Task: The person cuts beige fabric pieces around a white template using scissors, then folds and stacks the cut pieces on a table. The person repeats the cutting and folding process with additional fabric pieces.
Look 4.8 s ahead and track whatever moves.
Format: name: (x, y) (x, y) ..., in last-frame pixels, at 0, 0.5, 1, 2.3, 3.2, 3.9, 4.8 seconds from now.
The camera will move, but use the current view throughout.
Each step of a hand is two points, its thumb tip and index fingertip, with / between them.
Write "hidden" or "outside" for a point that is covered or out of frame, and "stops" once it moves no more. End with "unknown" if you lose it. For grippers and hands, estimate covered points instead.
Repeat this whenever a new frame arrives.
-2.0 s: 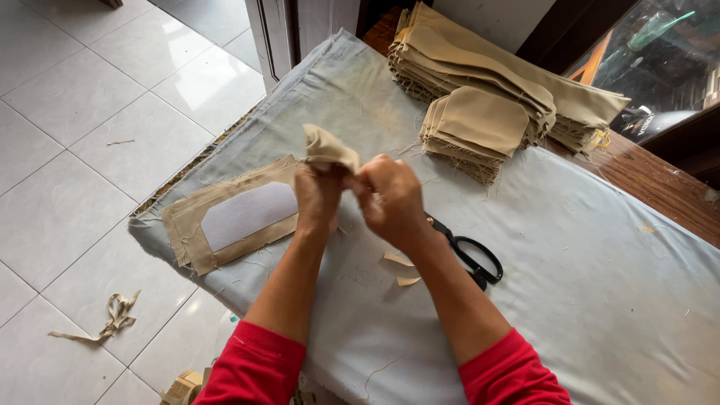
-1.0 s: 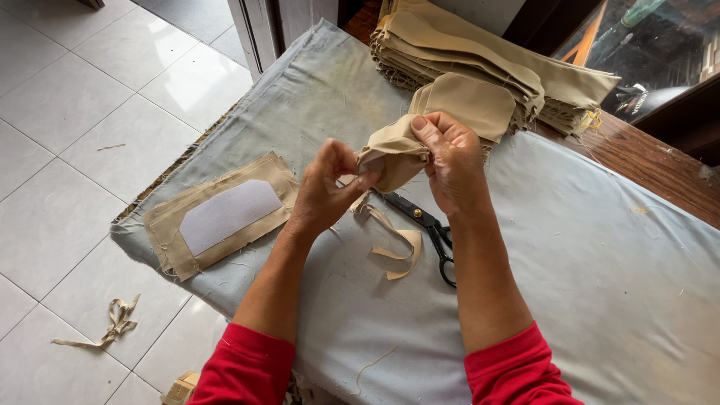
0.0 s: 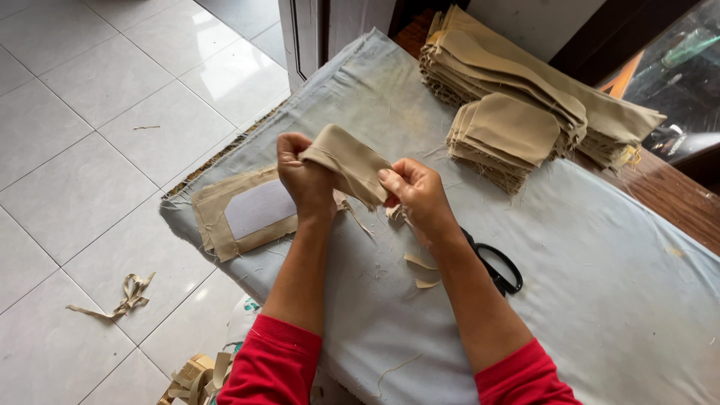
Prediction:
rounded beige fabric flap: (350, 164) (370, 168) (380, 190) (414, 180) (408, 177) (402, 193) (389, 172)
left hand: (324, 146)/(311, 147) (364, 161)/(357, 152) (376, 165)/(368, 167) (381, 165)/(368, 165) (377, 148)/(376, 156) (387, 153)/(389, 160) (355, 138)/(360, 147)
right hand: (382, 170)/(384, 178) (372, 199)/(378, 174) (392, 164)/(391, 171) (437, 153)/(439, 179) (434, 144)/(431, 163) (426, 172)/(421, 163) (383, 181)/(387, 161)

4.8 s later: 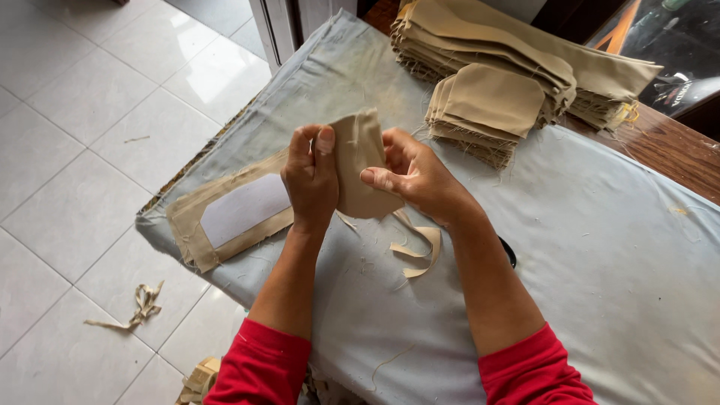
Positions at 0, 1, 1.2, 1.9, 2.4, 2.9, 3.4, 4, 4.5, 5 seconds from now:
rounded beige fabric flap: (361, 163) (382, 170) (383, 166) (381, 188) (381, 162) (383, 158) (384, 160) (371, 180) (374, 171) (390, 165)
left hand: (321, 132)/(329, 140) (351, 140)/(358, 147) (360, 145)/(358, 136) (375, 158)/(373, 152) (356, 149)/(352, 137) (354, 146)/(347, 130) (348, 141)/(345, 147) (350, 135)/(348, 137) (327, 138)/(336, 172) (365, 151)/(354, 135)
right hand: (354, 174)/(358, 152) (393, 138)/(395, 141) (391, 136)/(393, 142) (386, 142)/(385, 139) (413, 130)/(410, 133) (413, 139)/(419, 134) (411, 147)/(420, 138) (384, 176)/(381, 173) (398, 163)/(395, 164) (414, 153)/(417, 152)

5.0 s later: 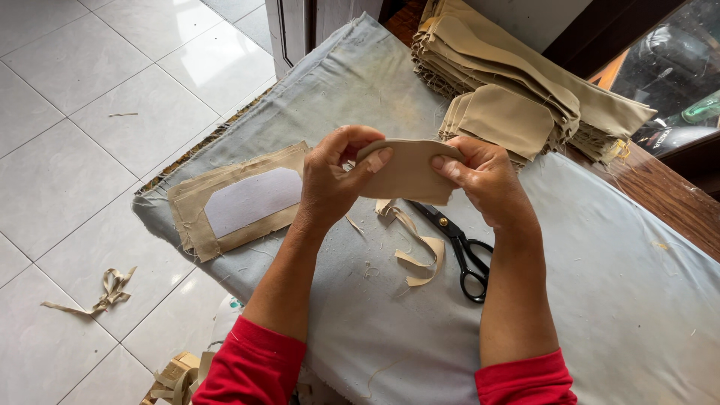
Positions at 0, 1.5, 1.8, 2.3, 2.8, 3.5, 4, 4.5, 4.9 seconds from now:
rounded beige fabric flap: (409, 171) (398, 183) (407, 185) (400, 171) (378, 147) (511, 110) (515, 114) (511, 110) (511, 110)
beige fabric piece with white template: (254, 200) (254, 200) (254, 200) (254, 200) (254, 200) (254, 200) (268, 197) (340, 193) (357, 191)
left hand: (389, 154)/(380, 136) (392, 157)/(393, 152) (383, 151)/(384, 149) (376, 145)/(381, 144) (336, 127)/(340, 125) (333, 192)/(310, 160) (297, 203)/(287, 183) (330, 210)/(334, 189) (404, 219)/(394, 201)
right hand: (433, 162)/(436, 161) (402, 164)/(395, 158) (416, 155)/(411, 157) (420, 145)/(417, 151) (415, 158)/(408, 147) (551, 134)/(568, 121) (544, 132)/(541, 128) (361, 179)/(340, 184) (394, 162)/(388, 161)

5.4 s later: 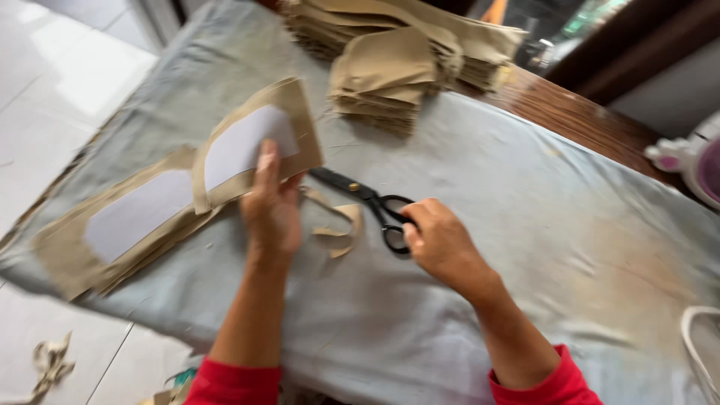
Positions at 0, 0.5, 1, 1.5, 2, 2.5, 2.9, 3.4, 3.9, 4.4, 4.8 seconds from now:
beige fabric piece with white template: (251, 146) (279, 149) (218, 155) (245, 158) (249, 159) (248, 159) (270, 164) (268, 164) (259, 159) (250, 150) (259, 152)
black tailor scissors: (363, 192) (360, 212) (336, 227) (350, 220) (350, 218) (351, 222) (355, 210) (355, 215) (354, 219) (355, 215) (357, 211)
left hand: (271, 154)/(269, 145) (272, 161)/(276, 151) (243, 149)/(245, 139) (276, 153)/(272, 141) (281, 154)/(265, 140) (279, 154)/(269, 139) (310, 162)/(297, 145) (309, 161)/(295, 144) (299, 162)/(289, 151) (281, 174)/(280, 158) (290, 174)/(287, 170)
right hand: (405, 225)/(400, 213) (393, 245)/(376, 238) (361, 275)/(338, 274) (365, 271)/(354, 268) (359, 263)/(358, 271) (355, 265)/(365, 280) (367, 257)/(364, 268) (360, 255)/(366, 275) (354, 263)/(372, 283) (362, 260)/(363, 270) (362, 255)/(365, 267)

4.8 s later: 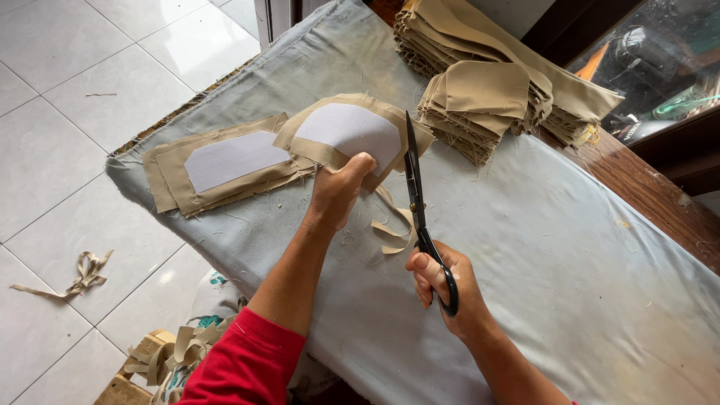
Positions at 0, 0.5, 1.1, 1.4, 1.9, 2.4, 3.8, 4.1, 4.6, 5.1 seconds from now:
beige fabric piece with white template: (350, 134) (346, 132) (329, 120) (346, 128) (344, 126) (339, 123) (352, 126) (341, 123) (364, 122) (349, 62)
black tailor scissors: (419, 215) (416, 218) (406, 222) (413, 221) (412, 221) (410, 221) (412, 223) (407, 226) (412, 183) (398, 130)
left hand: (370, 161)/(368, 157) (365, 160)/(366, 155) (346, 126)/(343, 115) (363, 142)/(363, 125) (360, 141)/(361, 124) (360, 141)/(359, 124) (365, 142)/(362, 125) (353, 135)/(349, 117) (383, 139)/(366, 121) (373, 79)/(359, 66)
right hand: (414, 256)/(411, 269) (411, 255)/(413, 276) (404, 266)/(409, 280) (413, 267)/(408, 274) (410, 263)/(414, 280) (410, 268)/(410, 280) (412, 267)/(406, 276) (415, 275)/(408, 285) (416, 220)/(400, 228) (394, 173)/(381, 175)

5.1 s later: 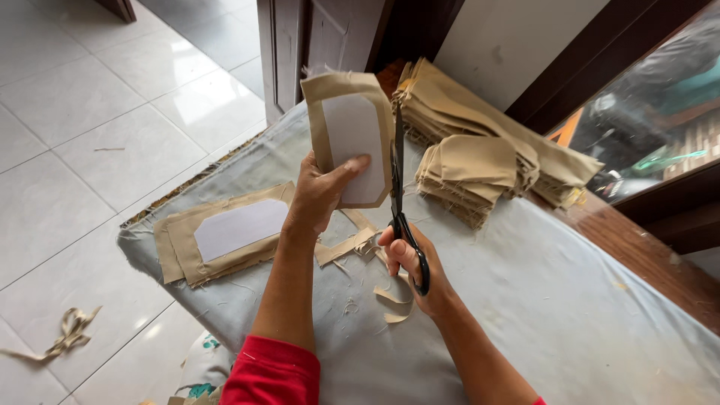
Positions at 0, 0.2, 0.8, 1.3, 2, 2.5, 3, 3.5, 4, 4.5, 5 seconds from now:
beige fabric piece with white template: (353, 145) (354, 149) (352, 150) (350, 149) (366, 161) (352, 159) (339, 188) (339, 190) (335, 193) (333, 216) (330, 217)
black tailor scissors: (397, 200) (394, 205) (392, 206) (390, 207) (400, 207) (400, 206) (396, 215) (395, 215) (397, 218) (404, 225) (404, 227)
left hand: (375, 160)/(362, 147) (375, 165)/(363, 150) (372, 166)/(359, 153) (369, 166)/(355, 152) (380, 182)/(367, 162) (361, 164)/(351, 143) (353, 167)/(342, 163) (350, 168)/(340, 165) (342, 154)/(337, 160) (356, 193)/(347, 194) (354, 195)/(344, 197)
right hand: (395, 242)/(381, 241) (390, 247)/(378, 245) (387, 246)/(379, 251) (381, 246)/(380, 261) (394, 245)/(384, 254) (395, 249)/(396, 262) (400, 259)/(393, 261) (398, 258)/(398, 265) (403, 262)/(412, 272) (418, 272)/(416, 268) (416, 272)/(424, 279)

